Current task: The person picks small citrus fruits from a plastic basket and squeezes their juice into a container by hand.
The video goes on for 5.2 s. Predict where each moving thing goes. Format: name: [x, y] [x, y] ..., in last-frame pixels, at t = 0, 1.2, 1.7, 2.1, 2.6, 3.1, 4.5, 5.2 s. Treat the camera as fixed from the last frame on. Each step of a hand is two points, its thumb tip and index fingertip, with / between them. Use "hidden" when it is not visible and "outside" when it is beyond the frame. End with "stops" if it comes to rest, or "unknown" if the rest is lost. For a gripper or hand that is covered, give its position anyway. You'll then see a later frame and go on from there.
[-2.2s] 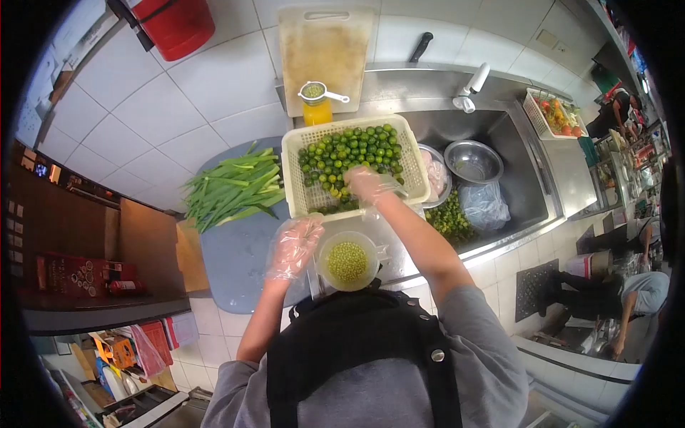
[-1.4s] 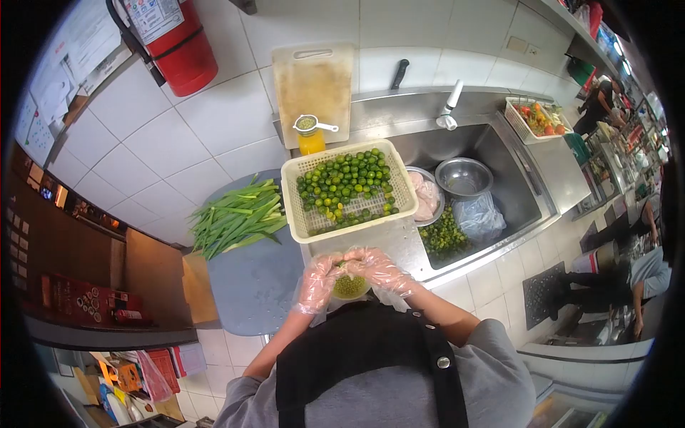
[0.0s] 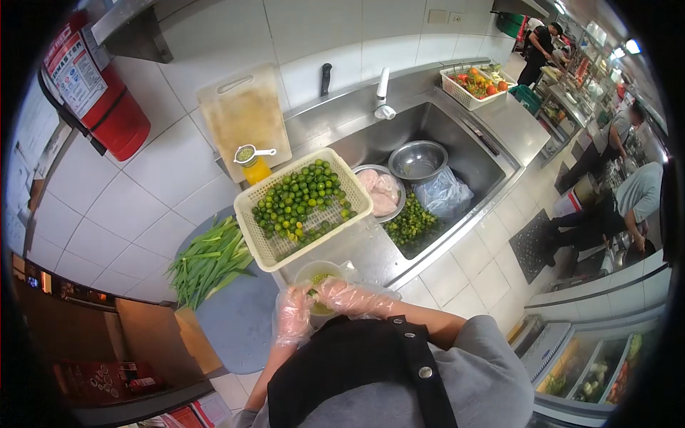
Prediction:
right hand: [315, 294]/[317, 293] [322, 292]/[317, 286] [319, 293]/[315, 289] [319, 293]/[316, 288] [408, 216]/[402, 209] [320, 219]/[321, 216] [320, 290]/[315, 283] [316, 285]/[316, 283]

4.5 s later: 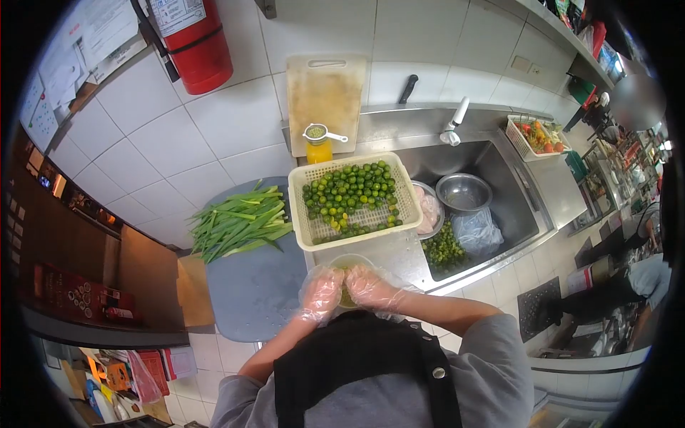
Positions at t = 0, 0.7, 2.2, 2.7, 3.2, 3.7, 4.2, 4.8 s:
left hand: [337, 281]/[339, 274] [338, 282]/[339, 274] [360, 279]/[368, 262] [348, 286]/[352, 276] [332, 269]/[330, 254] [349, 276]/[348, 274] [346, 272]/[344, 270] [346, 280]/[344, 269]
right hand: [352, 283]/[349, 275] [351, 277]/[350, 275] [403, 251]/[398, 247] [357, 207]/[359, 197] [335, 230]/[338, 221] [346, 280]/[349, 274] [345, 270]/[346, 270] [349, 277]/[350, 274]

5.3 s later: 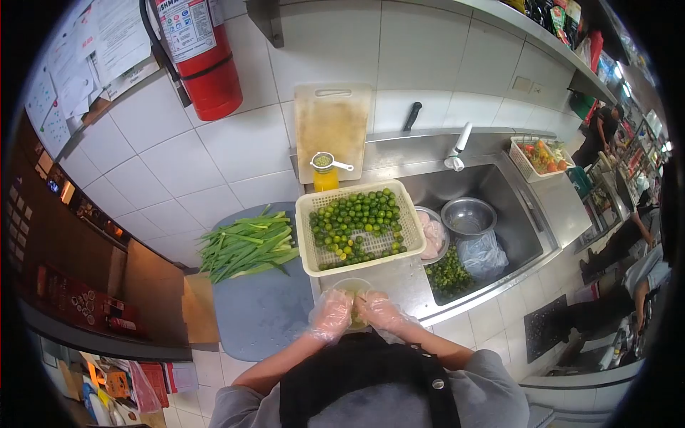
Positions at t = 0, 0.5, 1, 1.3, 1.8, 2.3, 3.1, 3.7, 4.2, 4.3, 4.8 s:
small green citrus fruits: hidden hidden hidden hidden hidden hidden hidden hidden [343, 283] [345, 289] [348, 299]
left hand: [346, 303]/[346, 300] [346, 304]/[346, 302] [343, 304]/[346, 294] [346, 304]/[347, 296] [345, 304]/[346, 300] [342, 301]/[342, 300] [358, 300]/[357, 288] [361, 312]/[364, 301] [341, 287]/[337, 275] [345, 293]/[342, 282] [349, 302]/[344, 302]
right hand: [354, 300]/[358, 302] [360, 295]/[356, 298] [354, 295]/[351, 301] [354, 300]/[352, 305] [355, 299]/[360, 301] [354, 292]/[350, 294] [373, 283]/[365, 277] [356, 235]/[355, 233] [345, 287]/[341, 279] [349, 291]/[348, 286] [353, 299]/[354, 300]

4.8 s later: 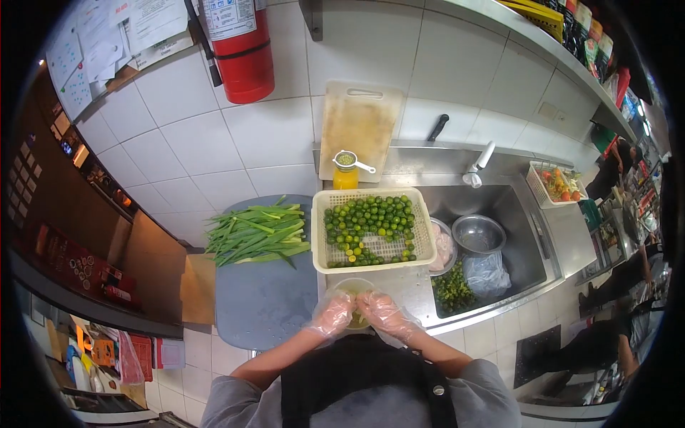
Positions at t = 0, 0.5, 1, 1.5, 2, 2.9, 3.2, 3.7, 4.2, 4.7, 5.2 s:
small green citrus fruits: hidden hidden hidden hidden hidden hidden hidden [353, 240] [354, 300] stops
left hand: [354, 303]/[349, 302] [352, 297]/[353, 293] [350, 311]/[348, 309] [350, 306]/[347, 304] [354, 306]/[350, 303] [358, 301]/[360, 290] [352, 309]/[359, 298] [343, 295]/[343, 286] [355, 307]/[357, 297] [358, 305]/[356, 299] [352, 303]/[354, 294]
right hand: [360, 301]/[359, 301] [359, 295]/[356, 294] [360, 301]/[357, 306] [363, 300]/[357, 305] [358, 302]/[358, 303] [394, 289]/[395, 282] [409, 247]/[408, 244] [359, 248]/[359, 242] [357, 307]/[352, 296] [358, 305]/[350, 298] [358, 300]/[359, 298]

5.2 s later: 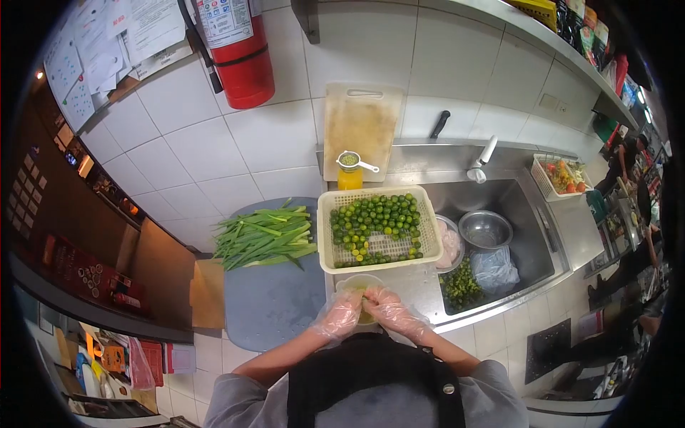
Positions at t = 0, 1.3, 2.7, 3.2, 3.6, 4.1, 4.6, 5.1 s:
small green citrus fruits: [363, 296] [360, 294] [362, 299] [416, 285] hidden hidden hidden hidden
small green citrus fruits: hidden hidden hidden hidden hidden hidden [371, 286] [362, 299]
left hand: [360, 302]/[361, 293] [357, 297]/[357, 292] [359, 303]/[357, 300] [403, 291]/[404, 283] [389, 299]/[396, 289] [363, 215]/[358, 195] [368, 291]/[369, 274] [363, 305]/[360, 297]
right hand: [365, 299]/[366, 297] [363, 301]/[361, 295] [362, 300]/[363, 298] [412, 280]/[410, 279] [465, 245]/[474, 239] [373, 248]/[376, 248] [379, 284]/[374, 279] [366, 301]/[364, 301]

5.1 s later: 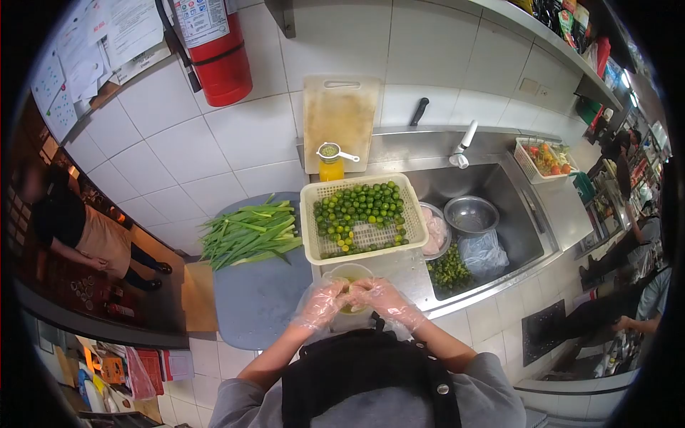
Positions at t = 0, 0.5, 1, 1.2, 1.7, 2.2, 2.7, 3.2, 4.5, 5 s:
small green citrus fruits: hidden hidden hidden hidden hidden hidden hidden [345, 233] [347, 279] [345, 280]
left hand: [351, 294]/[347, 286] [347, 296]/[349, 286] [345, 285]/[344, 277] [347, 287]/[344, 278] [349, 287]/[349, 282] [344, 288]/[346, 281] [340, 228]/[338, 226] [343, 240]/[343, 232] [349, 283]/[349, 270] [342, 282]/[342, 270]
right hand: [353, 289]/[351, 290] [352, 297]/[353, 288] [353, 288]/[353, 284] [354, 290]/[352, 287] [354, 289]/[354, 287] [349, 294]/[350, 290] [452, 254]/[456, 243] [421, 268]/[416, 254] [359, 278]/[354, 273] [361, 272]/[354, 270]

